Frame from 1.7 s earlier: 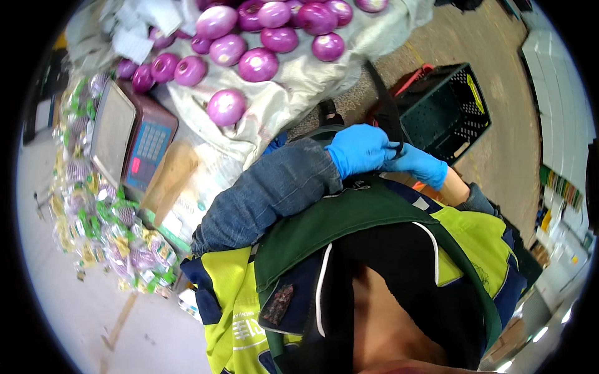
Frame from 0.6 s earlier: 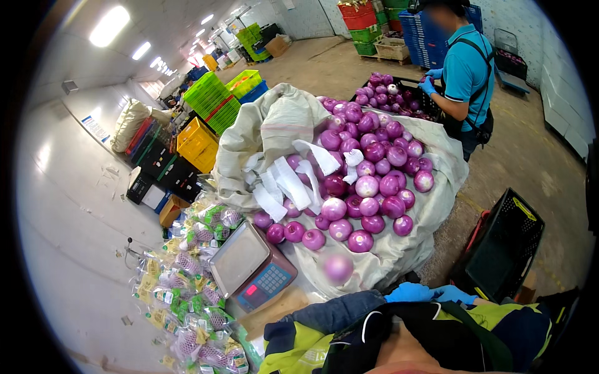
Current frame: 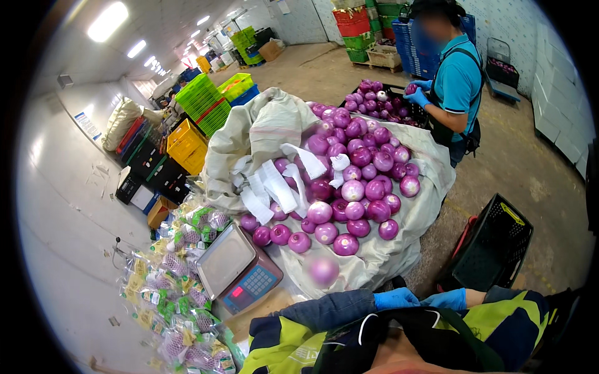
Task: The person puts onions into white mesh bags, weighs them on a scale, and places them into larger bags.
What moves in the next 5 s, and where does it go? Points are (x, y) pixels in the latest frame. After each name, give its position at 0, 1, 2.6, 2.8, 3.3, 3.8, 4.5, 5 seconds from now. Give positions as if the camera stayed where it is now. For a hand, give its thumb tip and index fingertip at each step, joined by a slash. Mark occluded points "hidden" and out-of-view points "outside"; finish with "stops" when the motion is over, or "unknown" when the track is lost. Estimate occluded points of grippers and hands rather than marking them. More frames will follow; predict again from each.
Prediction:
white foam mesh sleeve: (297, 185) (297, 185) (297, 185) (297, 185) (297, 185) (297, 185) (302, 183) (298, 255)
left hand: (415, 310)/(421, 308) (414, 316)/(420, 305) (346, 300)/(347, 292) (327, 283)/(328, 273) (361, 282)/(360, 275) (344, 281)/(344, 284) (310, 202)/(305, 200) (287, 252)/(277, 244)
right hand: (425, 310)/(416, 311) (429, 310)/(415, 303) (429, 282)/(421, 267) (404, 260)/(396, 252) (370, 273)/(364, 270) (373, 278)/(370, 275) (344, 221)/(336, 208) (305, 252)/(301, 253)

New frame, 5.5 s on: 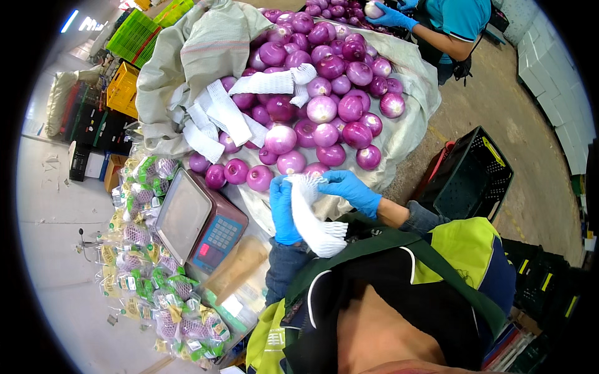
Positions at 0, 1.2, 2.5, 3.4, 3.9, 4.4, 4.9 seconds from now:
brown cardboard sheet: (236, 268) (236, 268) (236, 268) (255, 271) (238, 268) (253, 244) (263, 268)
white foam mesh sleeve: (309, 213) (369, 97) (304, 226) (240, 270) (231, 266) (255, 247) (219, 274)
purple onion: hidden (384, 94) (298, 220) (242, 269) (232, 265) (257, 246) (221, 272)
clear plastic bag with green print: hidden hidden (245, 295) (245, 295) (245, 295) (236, 291) (211, 272)
left hand: (290, 187)/(291, 177) (355, 90)/(357, 70) (235, 281)/(240, 290) (261, 280)/(243, 287) (247, 273)/(252, 269) (243, 278)/(241, 280) (240, 288)/(244, 281)
right hand: (319, 187)/(312, 183) (376, 99)/(391, 89) (301, 209)/(298, 220) (239, 270)/(227, 260) (247, 272)/(217, 252) (271, 238)/(234, 246) (232, 277)/(230, 262)

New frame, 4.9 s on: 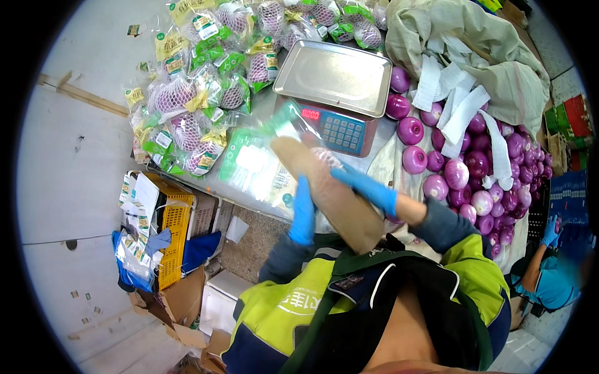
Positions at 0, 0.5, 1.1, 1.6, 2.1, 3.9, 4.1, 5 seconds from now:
brown cardboard sheet: (332, 196) (414, 154) (360, 174) (450, 211) stops
white foam mesh sleeve: (498, 148) (498, 148) (498, 148) (489, 135) (472, 149) (504, 244) (510, 223) (504, 244)
pale purple onion: hidden hidden hidden hidden hidden (525, 203) (523, 199) (507, 248)
clear plastic bag with green print: (299, 136) (335, 174) outside hidden hidden hidden hidden hidden
left hand: (303, 182)/(305, 178) (326, 162)/(334, 181) outside (270, 9)/(264, 4) (451, 151)/(453, 122) (502, 238)/(502, 241) (505, 222)/(504, 224) (508, 244)/(519, 224)
right hand: (336, 183)/(333, 162) (474, 150)/(436, 109) (403, 211)/(390, 188) (492, 147)/(495, 139) (473, 179)/(486, 164) (513, 238)/(524, 237) (521, 214)/(536, 204) (510, 259)/(510, 253)

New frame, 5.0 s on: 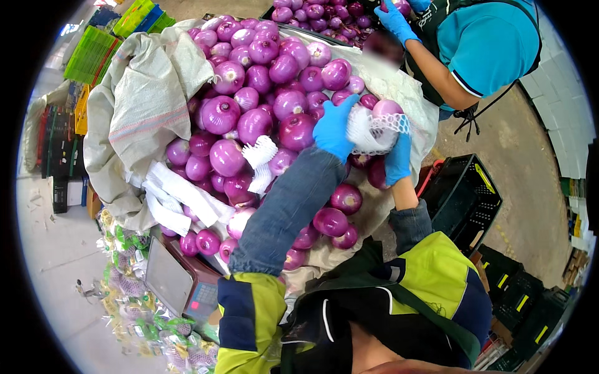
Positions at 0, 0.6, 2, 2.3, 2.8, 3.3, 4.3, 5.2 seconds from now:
brown cardboard sheet: (226, 344) (226, 344) (240, 317) (232, 307) (246, 313) (254, 303) (263, 309) (162, 225)
white foam mesh sleeve: (374, 131) (314, 305) (223, 324) (224, 321) (234, 329) (223, 340) (233, 372) (185, 355)
pale purple onion: (387, 115) (310, 298) (227, 314) (228, 310) (240, 319) (228, 329) (238, 360) (189, 345)
clear plastic bag with green print: (236, 324) (236, 324) (236, 324) (236, 324) (236, 322) (221, 336) (232, 342) (179, 327)
left hand: (370, 136)/(350, 99) (295, 299)/(304, 283) (233, 326)/(226, 325) (249, 319)/(242, 322) (241, 327)/(240, 328) (217, 336)/(210, 339) (237, 365)/(233, 367) (178, 364)/(173, 360)
right hand: (403, 122)/(397, 112) (308, 296)/(283, 279) (242, 323)/(215, 315) (237, 312)/(211, 309) (247, 325)/(222, 321) (236, 335)/(210, 328) (234, 354)/(222, 362) (187, 308)/(174, 302)

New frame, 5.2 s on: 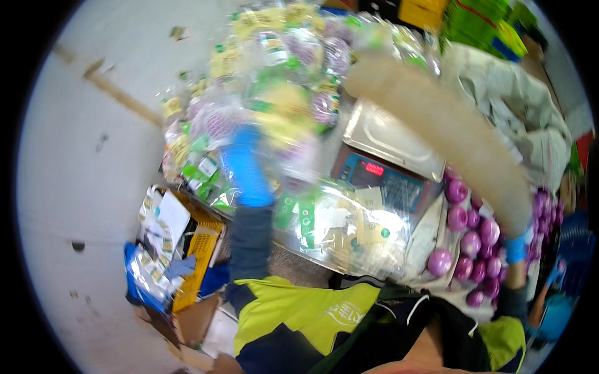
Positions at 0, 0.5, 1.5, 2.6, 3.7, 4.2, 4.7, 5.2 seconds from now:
brown cardboard sheet: (449, 131) (362, 237) stops
white foam mesh sleeve: (495, 172) (495, 172) (447, 265) (501, 246) (518, 273) (513, 250) (515, 256) (485, 257)
dark purple onion: hidden hidden (538, 255) (538, 252) (535, 283) (523, 280) (508, 275) (488, 268)
light purple onion: hidden hidden hidden hidden (512, 248) (519, 238) (523, 240) (484, 242)
clear plastic bag with green print: (288, 136) (218, 147) hidden hidden hidden hidden hidden hidden
left hand: (243, 141)/(244, 130) (207, 114)/(201, 113) (498, 241)/(499, 238) (509, 239)/(509, 237) (520, 275)/(524, 264) (523, 253)/(530, 235) (526, 252)/(530, 230) (491, 240)/(492, 234)
right hand: (490, 210)/(489, 192) (451, 237)/(453, 221) (493, 277)/(498, 262) (523, 247)/(535, 245) (525, 279)/(534, 286) (515, 242)/(518, 238) (519, 254)/(526, 247) (500, 259)/(493, 248)

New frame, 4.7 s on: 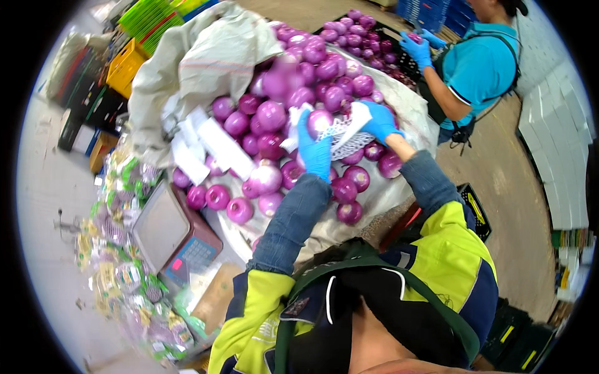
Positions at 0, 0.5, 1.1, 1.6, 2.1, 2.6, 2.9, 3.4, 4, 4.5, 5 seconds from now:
brown cardboard sheet: (217, 295) (217, 295) (217, 295) (217, 295) (230, 290) (222, 291) (216, 256) (226, 274) (224, 310) (204, 308) (164, 237)
white foam mesh sleeve: (346, 134) (275, 216) (166, 233) (167, 227) (221, 287) (208, 285) (201, 238) (233, 277) (198, 298) (194, 310) (219, 274)
dark purple onion: (339, 175) (297, 211) (177, 221) (178, 221) (225, 290) hidden hidden hidden hidden hidden hidden
light purple onion: (320, 124) (259, 208) (161, 240) (158, 230) (208, 288) (206, 286) (193, 241) (228, 283) (196, 299) (191, 313) (214, 278)
clear plastic bag with green print: (195, 299) (195, 299) (195, 299) (195, 299) (195, 299) (195, 299) (213, 294) (202, 301) (197, 301) (193, 296) (215, 265)
left hand: (334, 128)/(310, 111) (248, 209)/(254, 196) (163, 259)/(170, 256) (228, 319)/(215, 315) (229, 308)/(225, 307) (209, 299)/(202, 296) (216, 274)/(212, 277) (209, 293)/(206, 293) (214, 311)/(212, 312) (232, 325)/(198, 315) (207, 266)/(194, 255)
right hand: (356, 121)/(356, 105) (302, 186)/(289, 185) (196, 237)/(193, 234) (164, 238)/(152, 229) (211, 294)/(206, 284) (222, 298)/(200, 273) (203, 265)/(195, 231) (242, 276)/(213, 275) (224, 312)/(221, 290) (203, 298)/(189, 296) (116, 228)/(103, 212)

